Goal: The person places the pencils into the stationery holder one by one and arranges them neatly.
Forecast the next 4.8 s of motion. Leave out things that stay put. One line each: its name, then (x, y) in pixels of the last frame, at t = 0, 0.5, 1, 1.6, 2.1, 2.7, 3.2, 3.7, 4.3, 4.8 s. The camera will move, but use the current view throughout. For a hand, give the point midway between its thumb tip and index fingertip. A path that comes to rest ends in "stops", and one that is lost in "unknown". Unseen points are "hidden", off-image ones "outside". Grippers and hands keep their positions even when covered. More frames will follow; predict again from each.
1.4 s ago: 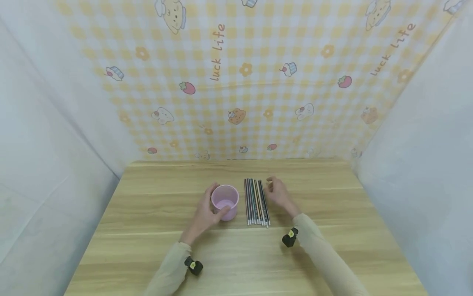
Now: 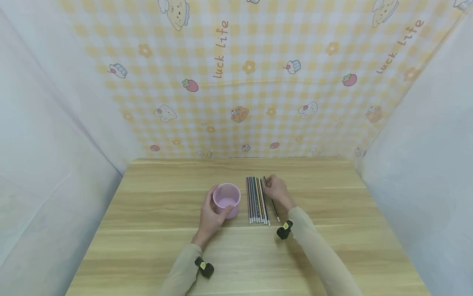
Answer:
black striped pencil: (272, 199) (273, 193) (269, 185) (263, 175) (254, 164) (240, 159) (230, 170) (226, 179) (224, 189) (222, 190)
right hand: (264, 186) (265, 178) (264, 171) (259, 161) (254, 150) (241, 146) (230, 156) (224, 166) (220, 177) (217, 181)

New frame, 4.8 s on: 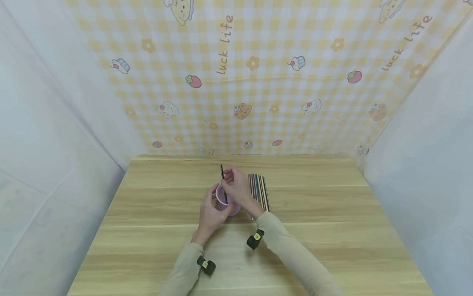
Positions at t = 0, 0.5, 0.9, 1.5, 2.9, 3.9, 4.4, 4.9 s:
black pencil: (267, 198) (267, 198) (267, 198) (267, 198) (267, 198) (270, 199) (271, 194) (271, 183)
right hand: (220, 178) (224, 174) (233, 166) (246, 161) (262, 176) (265, 185) (262, 178) (264, 164)

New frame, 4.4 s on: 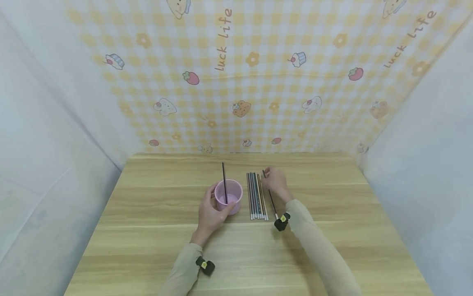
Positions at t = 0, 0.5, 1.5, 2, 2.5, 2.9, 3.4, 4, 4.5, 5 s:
black pencil: (271, 194) (271, 183) (258, 160) (244, 158) (235, 168) (231, 174) (228, 181) (227, 185) stops
right hand: (261, 177) (264, 163) (257, 139) (243, 138) (233, 149) (229, 156) (225, 163) (223, 169) (226, 169) (238, 158)

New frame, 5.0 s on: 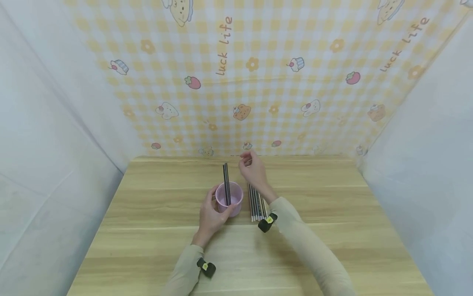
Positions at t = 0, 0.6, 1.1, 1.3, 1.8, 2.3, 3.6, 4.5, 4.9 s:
yellow pencil: (264, 199) (264, 199) (264, 199) (264, 199) (264, 199) (266, 199) (266, 193) (256, 181) (250, 175)
right hand: (238, 160) (251, 159) (256, 165) (257, 169) (258, 176) (260, 181) (257, 172) (248, 159) (243, 153)

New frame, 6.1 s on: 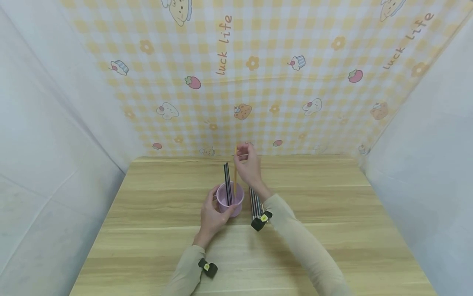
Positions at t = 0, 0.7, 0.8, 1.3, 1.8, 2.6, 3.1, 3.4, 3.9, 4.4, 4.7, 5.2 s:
yellow pencil: (236, 175) (233, 183) stops
black and yellow striped pencil: (263, 198) (263, 198) (263, 198) (263, 198) (263, 198) (263, 198) (263, 198) (263, 198) (264, 197) (268, 199) (268, 195) (266, 188)
right hand: (233, 153) (229, 165) (229, 167) (232, 168) (246, 158) (259, 167) (259, 176) (259, 179) (259, 181) (259, 181) (260, 177) (260, 169)

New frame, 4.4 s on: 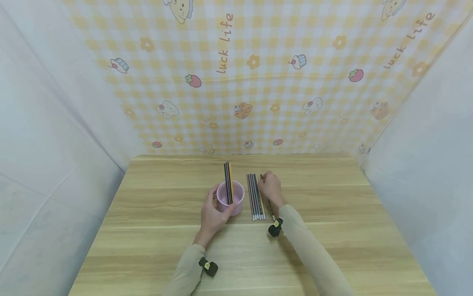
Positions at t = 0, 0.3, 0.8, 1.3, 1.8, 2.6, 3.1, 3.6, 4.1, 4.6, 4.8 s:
black and yellow striped pencil: (268, 198) (268, 194) (266, 188) (265, 177) (258, 166) (241, 161) (235, 173) (234, 181) (233, 185) stops
right hand: (260, 180) (260, 177) (260, 168) (260, 156) (256, 144) (241, 141) (232, 153) (229, 162) (231, 165) (243, 162) (248, 165)

